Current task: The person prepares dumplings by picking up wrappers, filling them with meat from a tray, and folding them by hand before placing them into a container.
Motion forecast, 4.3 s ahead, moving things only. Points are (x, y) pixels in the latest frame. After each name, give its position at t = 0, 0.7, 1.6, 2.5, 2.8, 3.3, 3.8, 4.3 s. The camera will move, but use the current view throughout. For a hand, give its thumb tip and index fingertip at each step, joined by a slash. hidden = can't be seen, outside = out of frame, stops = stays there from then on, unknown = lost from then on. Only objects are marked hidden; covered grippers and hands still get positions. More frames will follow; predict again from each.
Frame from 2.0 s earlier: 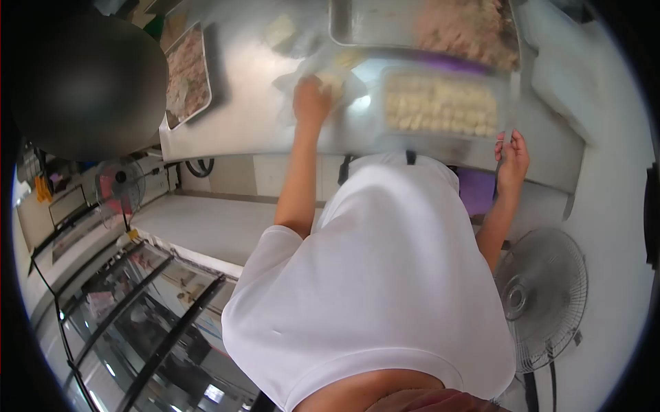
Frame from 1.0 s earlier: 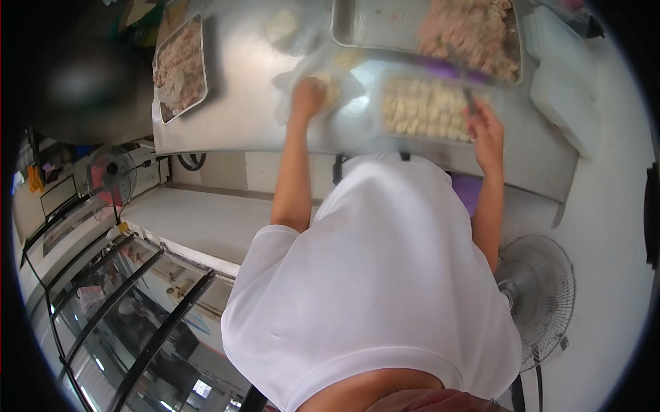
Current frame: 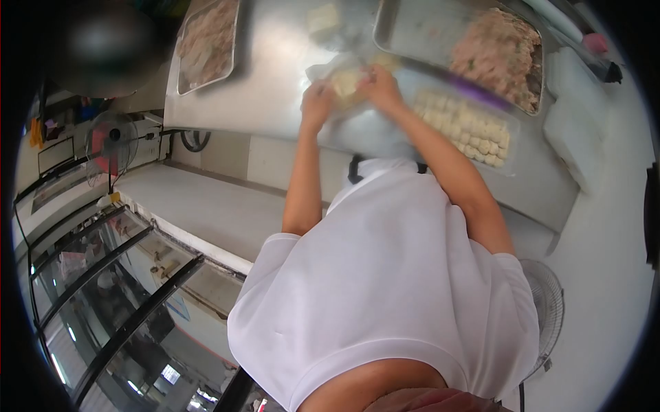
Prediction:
metal spreading knife: (458, 77) (541, 93) (508, 83) (499, 80) (488, 76) (465, 67) (478, 78) (481, 78)
pale yellow dumpling wrapper: (346, 83) (337, 71) (381, 69) (421, 67) (399, 71) (441, 49) (440, 50) (446, 51)
left hand: (333, 85)/(334, 86) (344, 69)/(339, 59) (387, 65)/(386, 59) (408, 54)/(417, 51) (387, 58)/(399, 54) (422, 33)/(439, 32) (427, 38)/(442, 32) (438, 37)/(446, 31)
right hand: (357, 82)/(362, 68) (553, 110)/(545, 96) (522, 88)/(515, 82) (509, 82)/(503, 73) (504, 73)/(495, 68) (491, 83)/(482, 69) (504, 97)/(498, 80) (505, 102)/(498, 86)

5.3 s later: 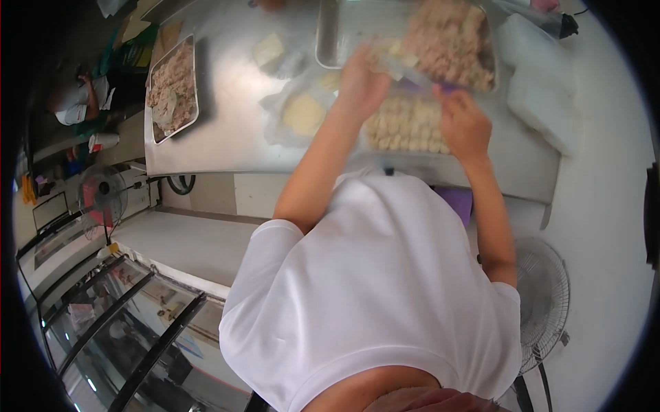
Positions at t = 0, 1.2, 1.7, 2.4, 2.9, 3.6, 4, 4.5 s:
metal spreading knife: (417, 78) (468, 112) (482, 141) (483, 141) (481, 138) (487, 94) (465, 71) (458, 72)
pale yellow dumpling wrapper: (390, 58) (355, 73) (401, 105) hidden hidden hidden hidden hidden
pale yellow dumpling wrapper: hidden hidden hidden hidden hidden (323, 95) (362, 92) (356, 86)
left hand: (356, 43)/(386, 39) (324, 50)/(346, 71) (405, 111)/(404, 107) (410, 125)/(416, 113) (324, 102)/(323, 93) (312, 93)/(309, 84) (350, 81)/(358, 73) (346, 79)/(352, 70)
right hand: (448, 100)/(438, 86) (489, 141)/(487, 126) (493, 167)/(494, 152) (492, 165)/(494, 151) (489, 161)/(491, 148) (499, 118)/(490, 103) (484, 77)/(472, 69) (476, 69)/(466, 68)

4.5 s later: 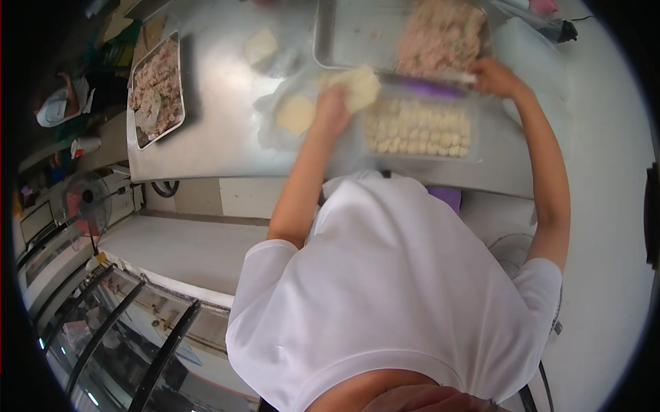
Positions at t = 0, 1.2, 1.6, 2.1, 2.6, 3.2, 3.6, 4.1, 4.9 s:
metal spreading knife: (461, 77) (428, 95) (444, 87) (438, 83) (473, 71) (470, 77) hidden hidden hidden
pale yellow dumpling wrapper: (357, 88) (408, 70) (394, 70) (393, 63) (407, 65) (414, 80) (414, 84) (417, 97) (420, 100)
left hand: (347, 80)/(353, 71) (385, 63)/(402, 55) (374, 59)/(391, 51) (375, 56)/(387, 46) (385, 53)/(403, 47) (401, 63)/(417, 63) (394, 68)/(415, 67) (407, 80)/(425, 78) (402, 83)/(424, 81)
right hand: (480, 75)/(469, 73) (454, 121)/(444, 107) (475, 121)/(466, 105) (470, 116)/(461, 93) (490, 102)/(487, 88) (472, 81)/(471, 79) (433, 105)/(443, 90) (436, 102)/(443, 99) (435, 103)/(441, 89)

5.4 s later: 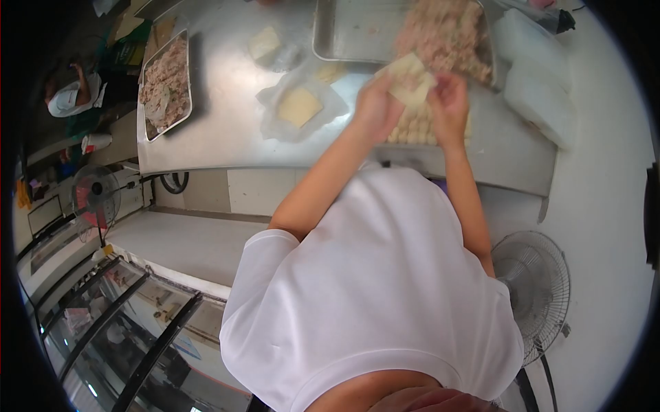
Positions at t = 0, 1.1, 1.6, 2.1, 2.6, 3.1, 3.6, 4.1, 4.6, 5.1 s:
pale yellow dumpling wrapper: (409, 80) (407, 85) (404, 89) (406, 98) (403, 92) (409, 93) (403, 89) (404, 89) (405, 93) (404, 94)
left hand: (391, 69)/(408, 60) (390, 73)/(407, 69) (388, 74)/(407, 72) (395, 82)/(406, 85) (394, 84)/(404, 84) (396, 80)/(407, 80) (394, 80)/(405, 75) (399, 84)/(406, 91) (387, 79)/(406, 81) (393, 85)/(401, 81)
right hand: (427, 85)/(437, 70) (419, 87)/(423, 81) (418, 89)/(424, 82) (415, 96)/(423, 87) (419, 97)/(425, 94) (423, 94)/(429, 93) (427, 89)/(437, 86) (416, 94)/(421, 88) (413, 96)/(421, 80) (409, 97)/(412, 91)

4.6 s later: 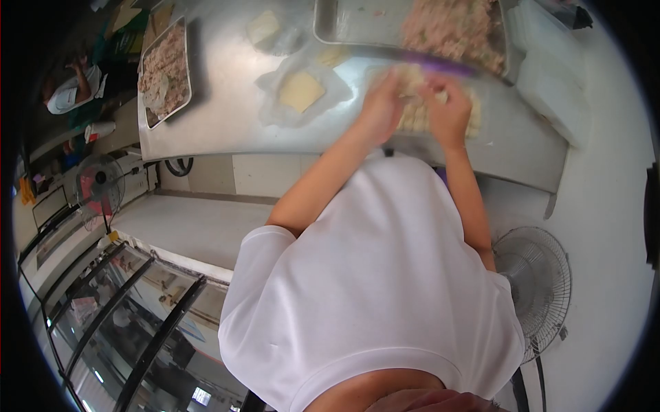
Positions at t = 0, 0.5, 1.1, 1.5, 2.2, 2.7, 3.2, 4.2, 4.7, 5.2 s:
pale yellow dumpling wrapper: (410, 80) (409, 81) (410, 81) (410, 80) (412, 76) (409, 79) (410, 78) (401, 65) (382, 68) (392, 84)
left hand: (391, 65)/(412, 67) (397, 72)/(406, 67) (399, 78)/(412, 72) (401, 79)/(409, 70) (402, 81)/(403, 70) (402, 77)/(405, 69) (411, 88)/(402, 65) (386, 40)/(397, 62) (387, 77)/(390, 60) (399, 92)/(386, 77)
right hand: (418, 83)/(428, 67) (414, 85)/(418, 78) (418, 80)/(423, 77) (419, 78)/(428, 67) (416, 75)/(423, 67) (413, 76)/(420, 73) (417, 75)/(421, 74) (478, 84)/(467, 77) (483, 105)/(475, 98) (481, 108)/(473, 101)

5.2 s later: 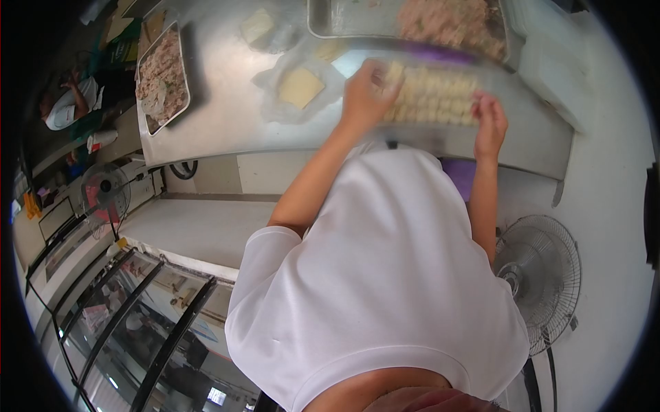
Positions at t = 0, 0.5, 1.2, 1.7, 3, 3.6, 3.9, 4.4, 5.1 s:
metal spreading knife: hidden hidden hidden hidden (487, 55) (481, 42) (467, 39) (411, 47) (426, 54)
pale yellow dumpling wrapper: hidden hidden hidden hidden (306, 84) (261, 72) (285, 69) (386, 37) (381, 40)
left hand: (399, 84)/(385, 69) (397, 86)/(388, 76) (398, 88)/(404, 80) (400, 91)/(407, 81) (301, 78)/(298, 81) (248, 68)/(252, 63) (275, 67)/(276, 54) (360, 26)/(379, 18) (379, 63)/(376, 21)

